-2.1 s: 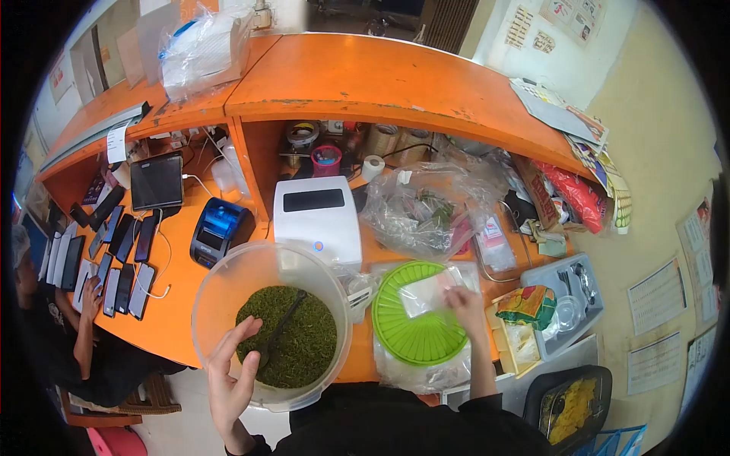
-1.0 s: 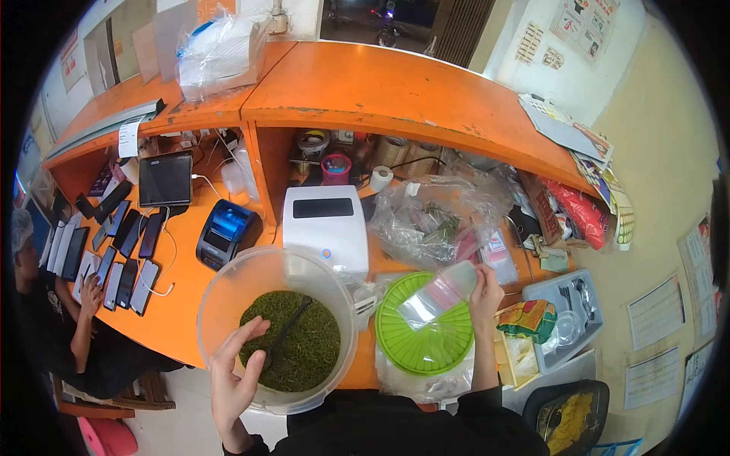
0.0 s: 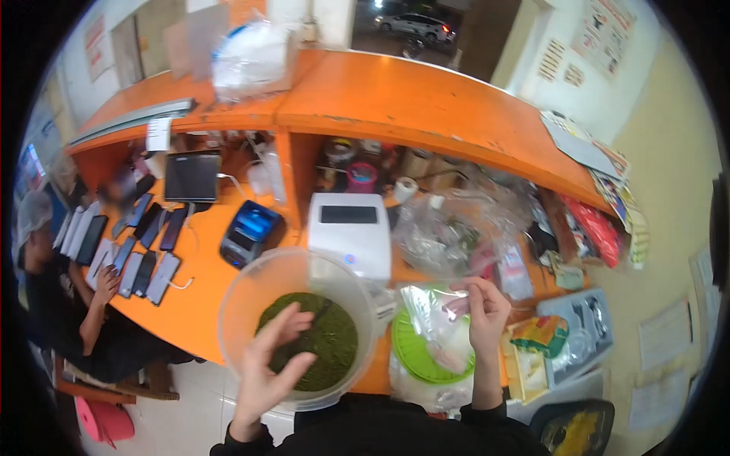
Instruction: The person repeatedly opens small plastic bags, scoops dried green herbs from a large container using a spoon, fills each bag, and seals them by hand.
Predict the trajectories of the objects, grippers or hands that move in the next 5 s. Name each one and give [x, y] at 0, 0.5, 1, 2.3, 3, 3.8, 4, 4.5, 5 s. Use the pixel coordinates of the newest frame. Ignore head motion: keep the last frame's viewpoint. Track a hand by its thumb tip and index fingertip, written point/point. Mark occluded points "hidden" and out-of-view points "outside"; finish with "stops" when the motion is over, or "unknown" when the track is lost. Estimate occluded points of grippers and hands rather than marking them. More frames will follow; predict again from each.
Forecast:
black plastic spoon: [313, 319] hidden hidden hidden [297, 342] [337, 356] [326, 353] [322, 351] [310, 279]
small clear zip bag: [433, 308] [310, 307] [289, 324] [283, 328] [196, 387] [193, 380] [189, 379] [181, 380] [253, 333]
left hand: [312, 358]/[294, 305] [283, 362]/[283, 358] [312, 364]/[305, 361] [280, 365]/[250, 320] [208, 417]/[145, 362] [174, 410]/[142, 358] [170, 414]/[138, 358] [171, 409]/[133, 357] [265, 343]/[229, 294]
right hand: [471, 288]/[460, 283] [320, 310]/[322, 284] [314, 362]/[305, 351] [265, 349]/[256, 330] [306, 334]/[299, 330] [330, 337]/[321, 346] [321, 334]/[317, 342] [311, 330]/[306, 339] [313, 270]/[298, 271]

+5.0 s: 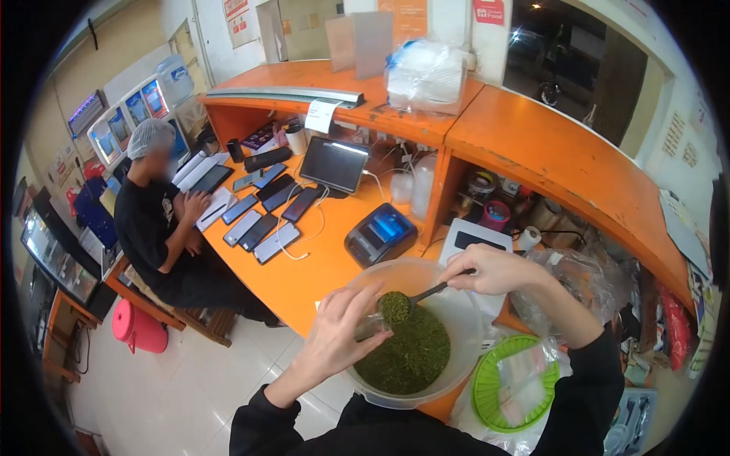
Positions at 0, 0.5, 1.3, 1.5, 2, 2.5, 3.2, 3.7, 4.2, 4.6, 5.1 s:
black plastic spoon: [427, 293] [440, 285] [453, 270] [404, 342] stops
small clear zip bag: [370, 323] [390, 307] [371, 316] [383, 313] [397, 321] [414, 341] [582, 303] hidden hidden hidden hidden
small clear zip bag: hidden hidden hidden hidden hidden hidden hidden [526, 395] [480, 335] [414, 331] [430, 331]
small clear zip bag: hidden hidden hidden hidden hidden hidden hidden hidden [507, 327] [522, 327] [511, 347]
left hand: [385, 335]/[378, 282] [400, 307]/[404, 265] [377, 341]/[389, 316] [396, 332]/[405, 312] [387, 314]/[398, 305] [409, 336]/[413, 334] [358, 328]/[370, 287] [375, 328]/[389, 307] [445, 370]/[443, 318] [378, 332]/[379, 324] [412, 342]/[406, 344]
right hand: [454, 286]/[439, 283] [463, 307]/[449, 290] [490, 290]/[470, 277] [418, 312]/[412, 299] [425, 315]/[423, 308] [430, 340]/[425, 332] [605, 315]/[613, 301] [549, 385]/[552, 380] [528, 313]/[523, 310] [540, 324]/[542, 321] [500, 356]/[511, 342]

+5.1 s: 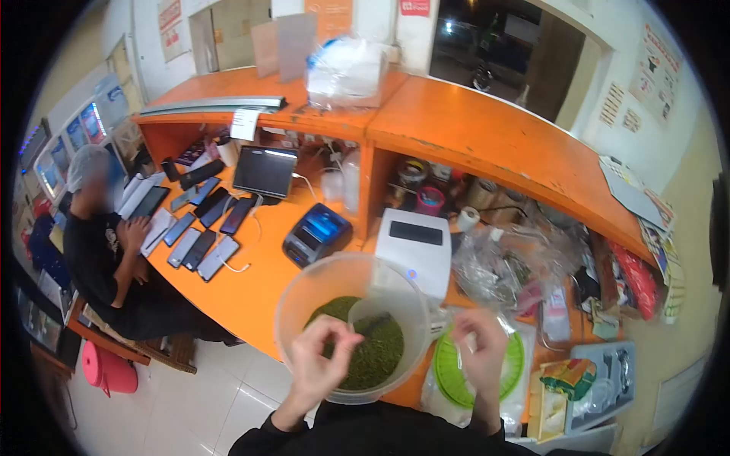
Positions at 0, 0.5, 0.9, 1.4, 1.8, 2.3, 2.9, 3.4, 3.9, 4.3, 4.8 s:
black plastic spoon: [372, 326] hidden hidden hidden [344, 343] [363, 341] [366, 349] [366, 350] [357, 327] [372, 288] [364, 278]
small clear zip bag: [371, 321] [338, 326] [358, 308] [335, 333] [250, 359] [248, 359] [239, 356] [242, 354] [240, 327] [323, 321] [324, 308]
left hand: [355, 335]/[349, 337] [368, 353]/[361, 352] [355, 337]/[346, 338] [338, 351]/[329, 309] [258, 394]/[223, 324] [222, 388]/[214, 324] [223, 385]/[208, 321] [226, 384]/[210, 318] [271, 355]/[230, 303] [340, 334]/[329, 292] [325, 301]/[332, 265]
right hand: [449, 335]/[457, 320] [375, 354]/[371, 343] [371, 335]/[364, 332] [335, 347]/[334, 328] [361, 341]/[354, 335] [368, 334]/[367, 337] [370, 343]/[370, 352] [377, 343]/[373, 352] [371, 315]/[364, 323] [392, 279]/[383, 288] [395, 285]/[373, 268]

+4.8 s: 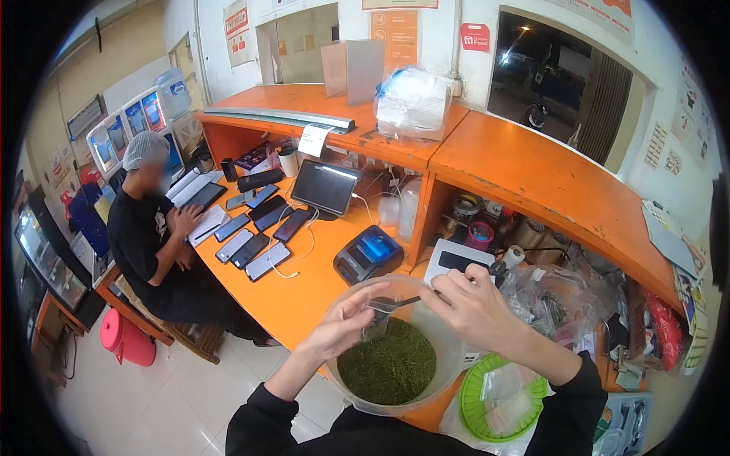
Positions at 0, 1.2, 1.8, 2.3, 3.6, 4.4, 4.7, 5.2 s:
black plastic spoon: [413, 300] [409, 348] [409, 348] [409, 348] [409, 348] [409, 348] hidden hidden
small clear zip bag: [374, 320] [382, 342] [410, 368] [547, 295] hidden hidden hidden hidden
small clear zip bag: hidden hidden hidden [528, 398] [412, 348] [411, 343] [409, 333] [393, 342]
left hand: [377, 314]/[387, 283] [376, 334]/[383, 325] [402, 360]/[405, 360] [362, 348]/[361, 301] [398, 368]/[397, 361] [399, 358]/[393, 364] [398, 358]/[391, 363] [352, 333]/[328, 295]
right hand: [443, 308]/[426, 290] [403, 332]/[401, 329] [421, 371]/[424, 370] [562, 305]/[569, 285] [444, 336]/[468, 306] [413, 362]/[418, 360] [408, 354]/[403, 342] [408, 364]/[408, 343]

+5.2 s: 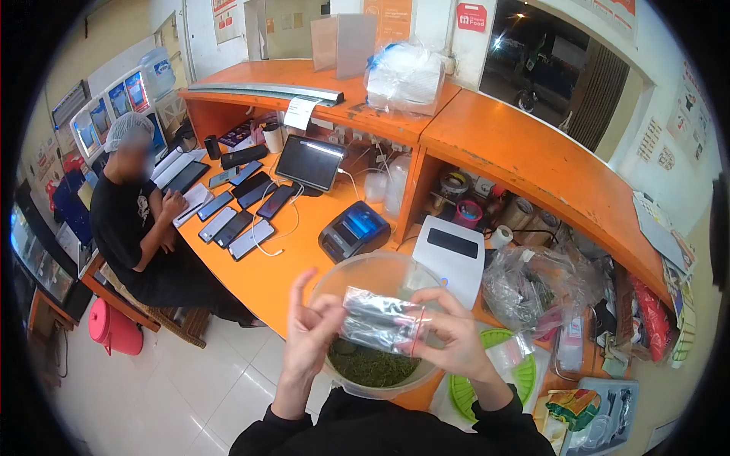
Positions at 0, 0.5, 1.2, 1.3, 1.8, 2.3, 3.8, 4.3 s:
black plastic spoon: hidden hidden [365, 324] [372, 321] [386, 349] [385, 347] [405, 295] [406, 278]
small clear zip bag: [383, 321] [364, 328] [264, 344] [261, 343] [261, 335] [256, 325] [368, 315] [366, 299]
left hand: [341, 313]/[315, 272] [368, 340]/[362, 294] [218, 349]/[253, 306] [213, 343]/[249, 304] [210, 336]/[241, 297] [207, 332]/[237, 288] [383, 328]/[382, 286] [386, 323]/[377, 262]
right hand: [402, 345]/[402, 323] [370, 328]/[371, 317] [385, 321]/[377, 319] [380, 324]/[371, 323] [404, 337]/[387, 342] [405, 330]/[388, 337] [439, 292]/[415, 290] [444, 288]/[430, 272]

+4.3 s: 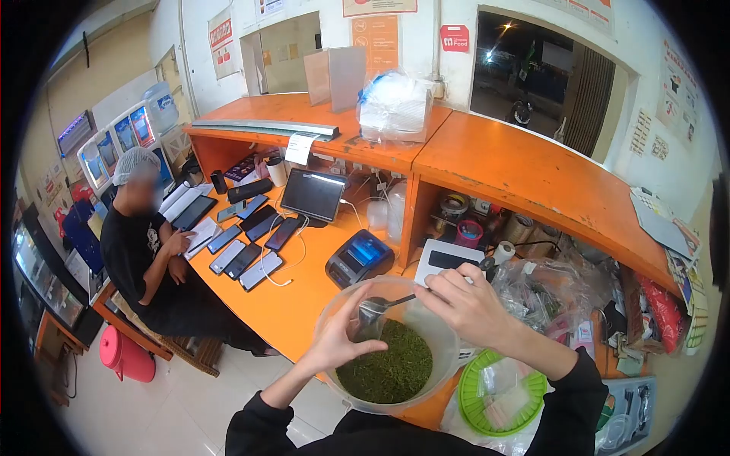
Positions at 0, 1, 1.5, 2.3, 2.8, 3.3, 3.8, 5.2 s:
black plastic spoon: [404, 299] [391, 356] [391, 356] [391, 356] [391, 356] [391, 356] hidden hidden
small clear zip bag: [368, 320] [376, 340] [387, 343] [546, 293] hidden hidden hidden hidden
small clear zip bag: hidden hidden hidden [510, 400] [513, 399] [444, 352] [388, 330] [373, 337]
left hand: [386, 341]/[375, 286] [374, 331]/[380, 324] [381, 335]/[385, 330] [376, 349]/[379, 321] [375, 341]/[377, 303] [420, 371]/[427, 353] [400, 363]/[395, 358] [388, 364]/[380, 316]
right hand: [437, 305]/[423, 291] [396, 330]/[396, 328] [398, 334]/[396, 329] [562, 308]/[564, 301] [536, 387]/[537, 385] [470, 339]/[458, 333] [404, 357]/[401, 344] [379, 347]/[382, 336]

